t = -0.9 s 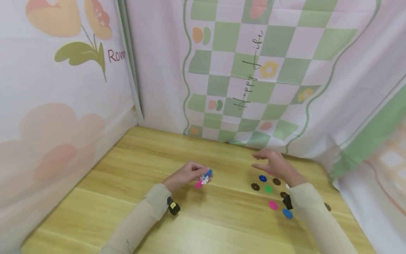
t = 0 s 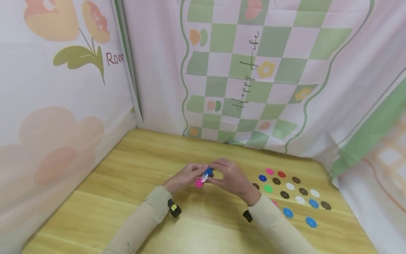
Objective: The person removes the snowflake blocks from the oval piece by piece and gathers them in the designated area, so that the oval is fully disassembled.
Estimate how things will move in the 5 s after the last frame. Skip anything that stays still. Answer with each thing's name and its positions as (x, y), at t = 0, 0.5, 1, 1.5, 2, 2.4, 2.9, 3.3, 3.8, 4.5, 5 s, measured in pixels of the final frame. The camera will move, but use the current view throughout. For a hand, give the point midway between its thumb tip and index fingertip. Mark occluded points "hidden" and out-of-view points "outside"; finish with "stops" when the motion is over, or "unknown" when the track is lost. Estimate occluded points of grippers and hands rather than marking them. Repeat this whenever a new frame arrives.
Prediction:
blue snowflake block: (209, 172) (215, 167) (214, 168) (219, 168) (252, 160) (253, 169) (252, 173) stops
white snowflake block: (204, 179) (210, 172) (210, 173) (215, 172) (207, 173) (209, 173) (209, 174) (213, 176) stops
pink snowflake block: (199, 183) (205, 174) (206, 181) (210, 179) (202, 180) (204, 178) (204, 175) (207, 177) (207, 178) (208, 180) (208, 182)
left hand: (219, 170) (220, 173) (221, 175) (225, 174) (218, 175) (219, 175) (219, 176) (223, 178) (223, 179) (222, 179) (219, 181)
right hand: (215, 173) (221, 169) (222, 170) (226, 170) (258, 161) (260, 171) (260, 173) (251, 166) (225, 178) stops

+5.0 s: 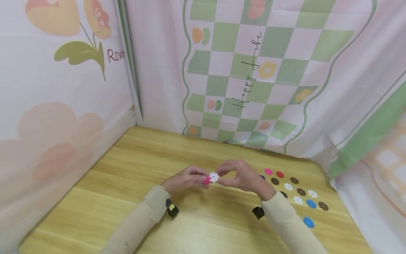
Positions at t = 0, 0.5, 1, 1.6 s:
white snowflake block: (214, 177) (215, 179) (241, 162) (245, 177)
left hand: (218, 180) (220, 180) (215, 180) (223, 187)
right hand: (225, 179) (220, 180) (245, 164) (251, 180)

